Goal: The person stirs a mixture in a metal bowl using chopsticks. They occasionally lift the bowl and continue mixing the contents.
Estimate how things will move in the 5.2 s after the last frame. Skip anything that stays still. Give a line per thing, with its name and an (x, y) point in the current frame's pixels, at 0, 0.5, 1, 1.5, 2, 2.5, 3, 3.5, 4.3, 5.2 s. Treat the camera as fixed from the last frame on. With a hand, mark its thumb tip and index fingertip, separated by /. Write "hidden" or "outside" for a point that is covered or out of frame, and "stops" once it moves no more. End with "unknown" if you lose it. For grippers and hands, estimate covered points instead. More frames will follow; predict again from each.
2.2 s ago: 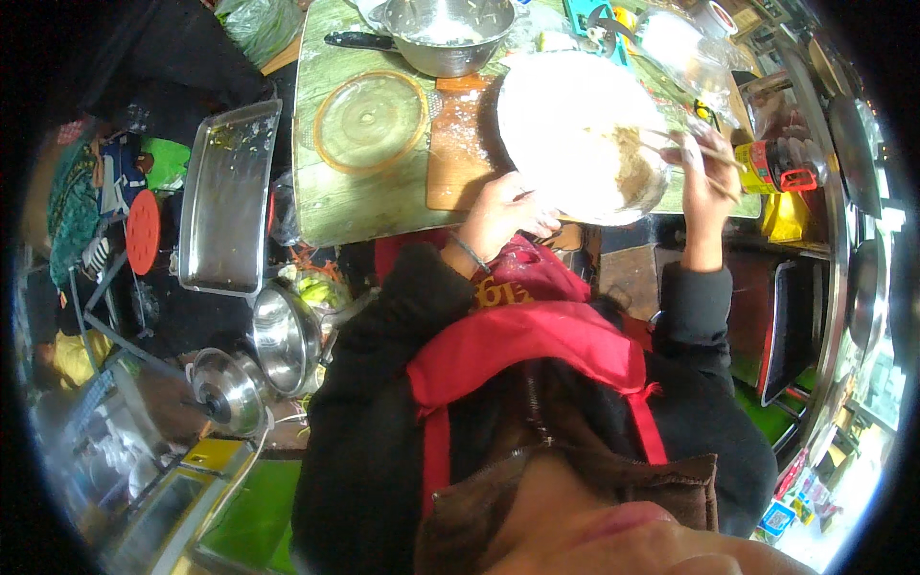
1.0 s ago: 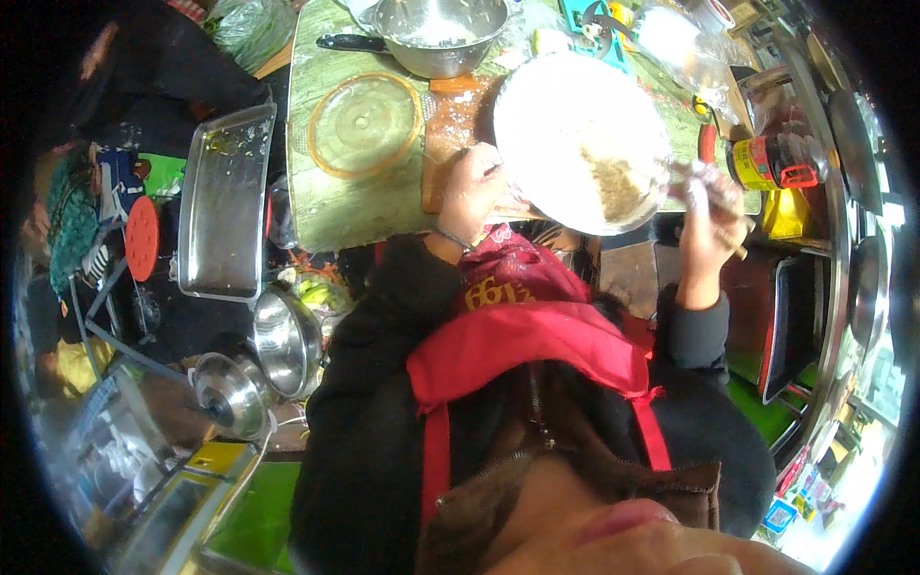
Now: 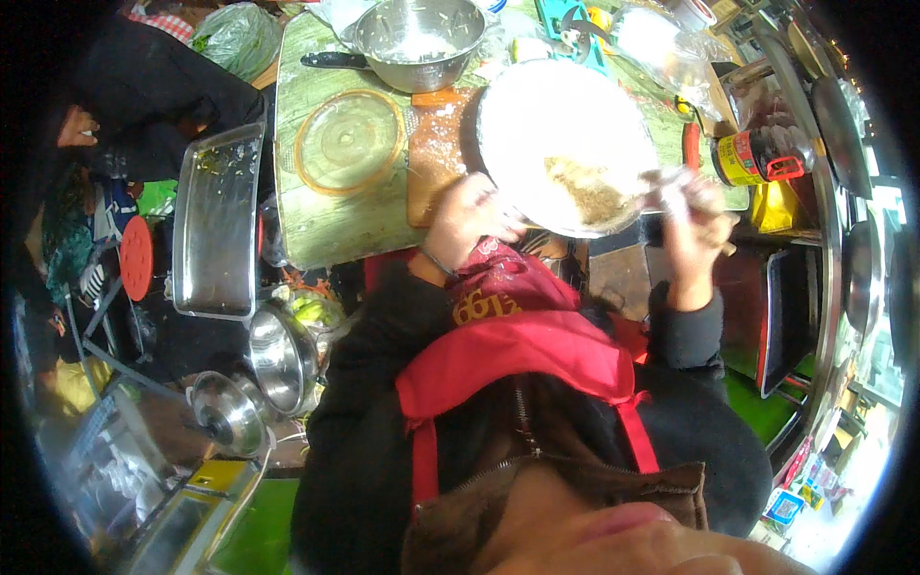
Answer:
large metal mixing bowl: (568, 148) (566, 152) (565, 155) (565, 155) (565, 152) (563, 153) (568, 158) (568, 162) (576, 175) (577, 175)
pair of wooden chopsticks: (678, 204) (664, 182) (671, 163) (660, 162) (642, 150) (638, 152) (620, 163) (617, 183) (667, 196) (627, 145)
left hand: (500, 199)/(508, 196) (500, 188)/(499, 191) (488, 179)/(484, 184) (501, 205)/(510, 195) (509, 208)/(520, 207) (487, 185)/(490, 182) (484, 174)/(487, 175) (492, 195)/(492, 195) (501, 206)/(505, 205) (512, 217)/(517, 211)
right hand: (664, 194)/(659, 186) (663, 172)/(667, 159) (678, 158)/(685, 142) (660, 152)/(665, 135) (643, 139)/(644, 124) (638, 139)/(645, 127) (609, 151)/(606, 144) (603, 178)/(606, 168) (658, 186)/(666, 179) (616, 153)/(619, 143)

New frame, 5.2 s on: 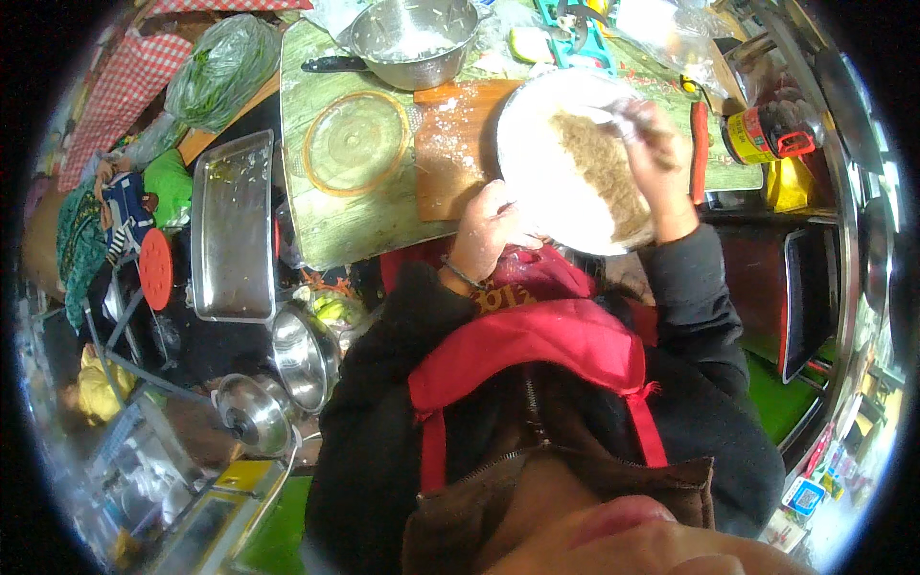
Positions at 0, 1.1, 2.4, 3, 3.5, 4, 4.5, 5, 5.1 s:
large metal mixing bowl: (582, 161) (558, 149) (537, 127) (546, 124) stops
pair of wooden chopsticks: (628, 126) (683, 135) (658, 172) (679, 143) (671, 134) (563, 44) (670, 134) (549, 34) (543, 32)
left hand: (519, 207)/(524, 200) (467, 114)/(468, 98) (472, 159)/(463, 138) (457, 78)/(463, 73) (462, 96)/(462, 82) (476, 82)/(484, 70) (471, 92)/(471, 77) stops
right hand: (618, 136)/(619, 125) (701, 123)/(697, 116) (657, 175)/(656, 162) (710, 151)/(711, 146) (705, 146)/(688, 130) (599, 26)/(578, 16) (697, 123)/(691, 121) (568, 24)/(572, 19) (569, 18)/(572, 13)

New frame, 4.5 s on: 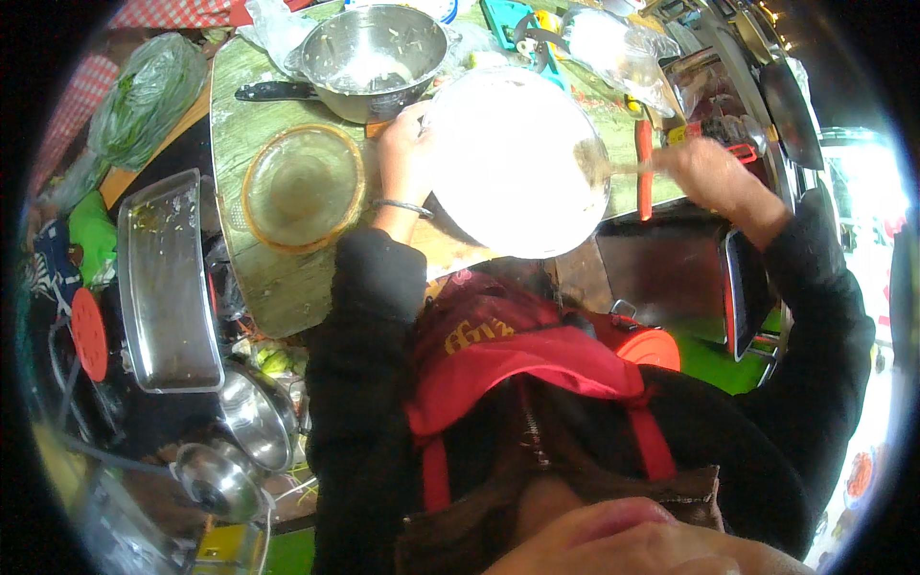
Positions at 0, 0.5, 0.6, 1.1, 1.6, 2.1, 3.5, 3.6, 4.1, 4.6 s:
large metal mixing bowl: (516, 162) (515, 162) (516, 163) (517, 157) (516, 162) (518, 166) (516, 153) (516, 154) (515, 144) (512, 142)
pair of wooden chopsticks: (638, 168) (525, 64) (520, 62) (625, 136) (562, 84) (581, 82) (621, 126) (623, 179) (583, 85) (593, 78)
left hand: (432, 125)/(431, 108) (430, 126)/(429, 102) (432, 125)/(431, 102) (435, 133)/(431, 109) (435, 128)/(433, 103) (436, 127)/(437, 99) (441, 139)/(426, 114) (437, 140)/(422, 116) (434, 167)/(428, 154) (426, 113)/(422, 96)
right hand: (666, 158)/(658, 155) (549, 55)/(551, 50) (552, 50)/(552, 43) (651, 117)/(642, 116) (600, 70)/(580, 58) (620, 74)/(599, 65) (659, 123)/(643, 118) (658, 166)/(645, 166) (616, 81)/(611, 75) (609, 62)/(604, 60)

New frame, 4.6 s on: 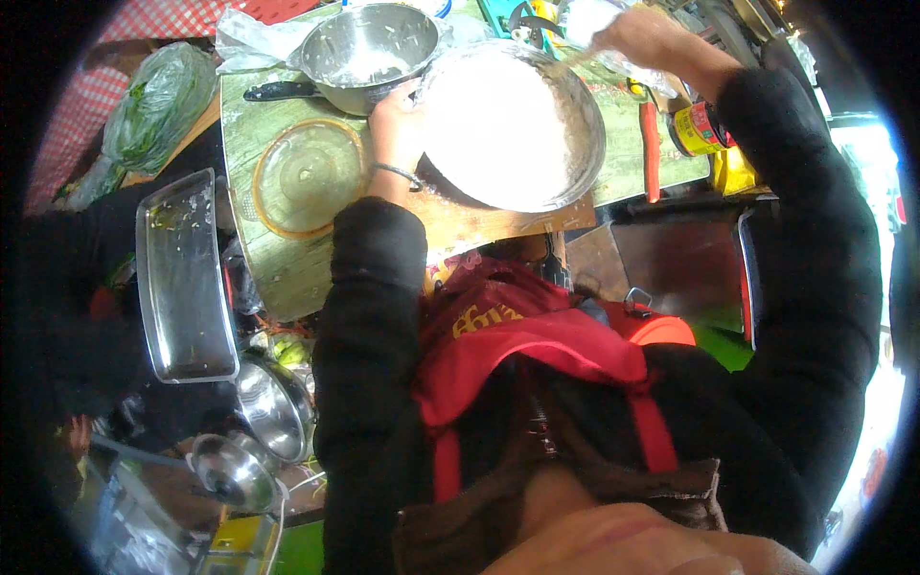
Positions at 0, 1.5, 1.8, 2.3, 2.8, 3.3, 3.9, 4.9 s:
large metal mixing bowl: (510, 126) (512, 139) (512, 134) (522, 149) (523, 147) stops
pair of wooden chopsticks: (582, 57) (557, 33) (515, 50) (625, 130) (605, 108) (590, 110) (622, 152) (627, 104)
left hand: (424, 103)/(421, 87) (428, 150)/(427, 135) (425, 105)/(419, 90) (439, 124)/(437, 108) (439, 119)/(438, 104) (434, 117)/(434, 101) (434, 116)/(430, 105) (438, 139)/(431, 122)
right hand: (596, 41)/(592, 39) (596, 65)/(597, 63) (548, 34)/(551, 33) (639, 103)/(639, 107) (638, 107)/(627, 103) (621, 116)/(607, 109) (642, 158)/(633, 155) (632, 107)/(628, 104)

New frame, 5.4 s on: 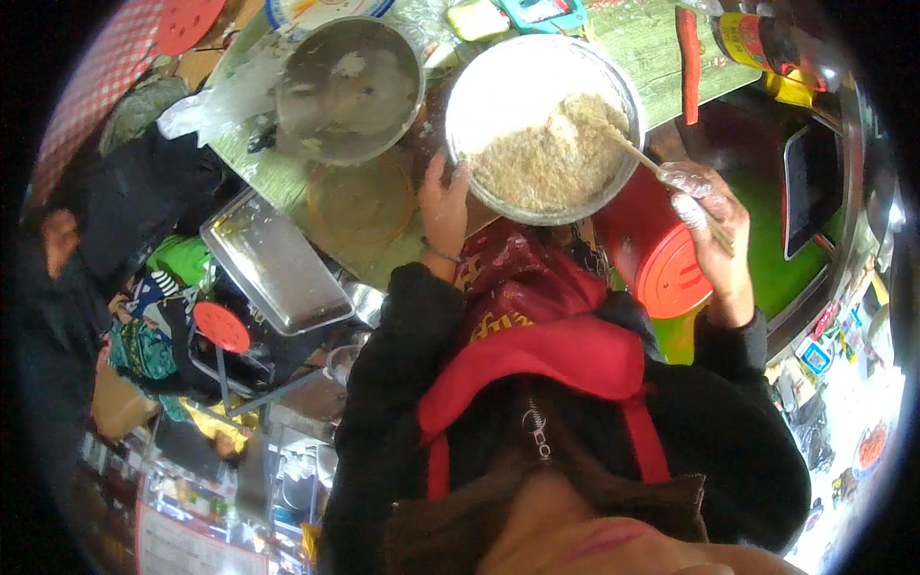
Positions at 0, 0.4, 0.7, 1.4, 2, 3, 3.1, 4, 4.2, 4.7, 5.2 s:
pair of wooden chopsticks: (661, 172) (568, 156) (645, 155) (533, 199) (642, 186) (619, 137) (622, 179) (566, 124) (634, 163) stops
left hand: (464, 168)/(453, 149) (464, 177)/(452, 162) (467, 184)/(460, 173) (478, 187)/(476, 183) (477, 183)/(476, 178) stops
right hand: (673, 197)/(666, 177) (569, 171)/(553, 153) (646, 177)/(627, 158) (551, 204)/(532, 194) (659, 222)/(658, 208) (621, 149)/(617, 132) (627, 182)/(622, 166) (571, 135)/(564, 121) (632, 172)/(627, 160) (635, 167)/(630, 156) (641, 171)/(634, 161)

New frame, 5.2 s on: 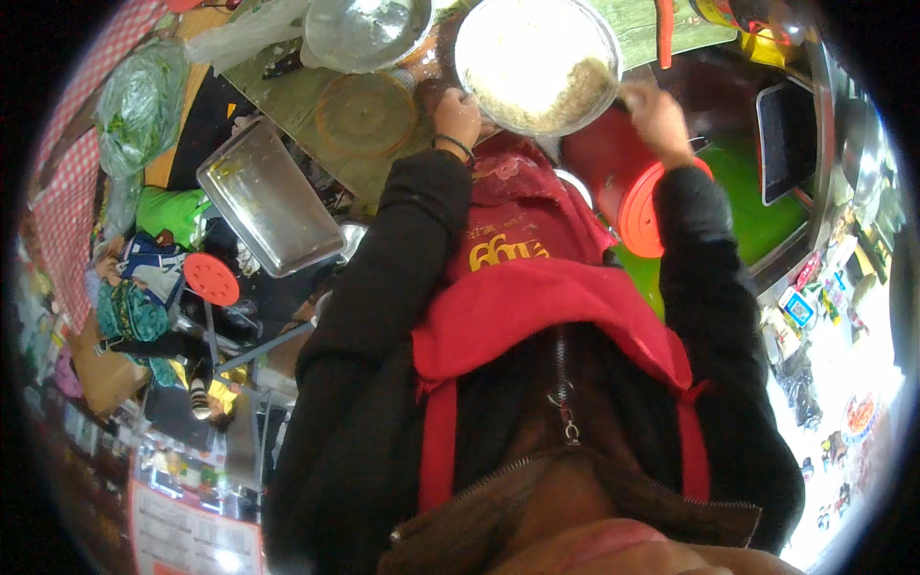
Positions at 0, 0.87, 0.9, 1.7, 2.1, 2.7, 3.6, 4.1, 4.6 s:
pair of wooden chopsticks: (618, 89) (604, 47) (613, 61) (538, 103) (596, 118) (604, 104) (549, 119) (575, 126) (606, 117)
right hand: (619, 92)/(613, 86) (608, 51)/(601, 39) (612, 65)/(607, 58) (549, 110)/(539, 102) (606, 123)/(602, 119) (611, 109)/(606, 103) (558, 120)/(553, 114) (590, 127)/(582, 119) (621, 127)/(618, 119)

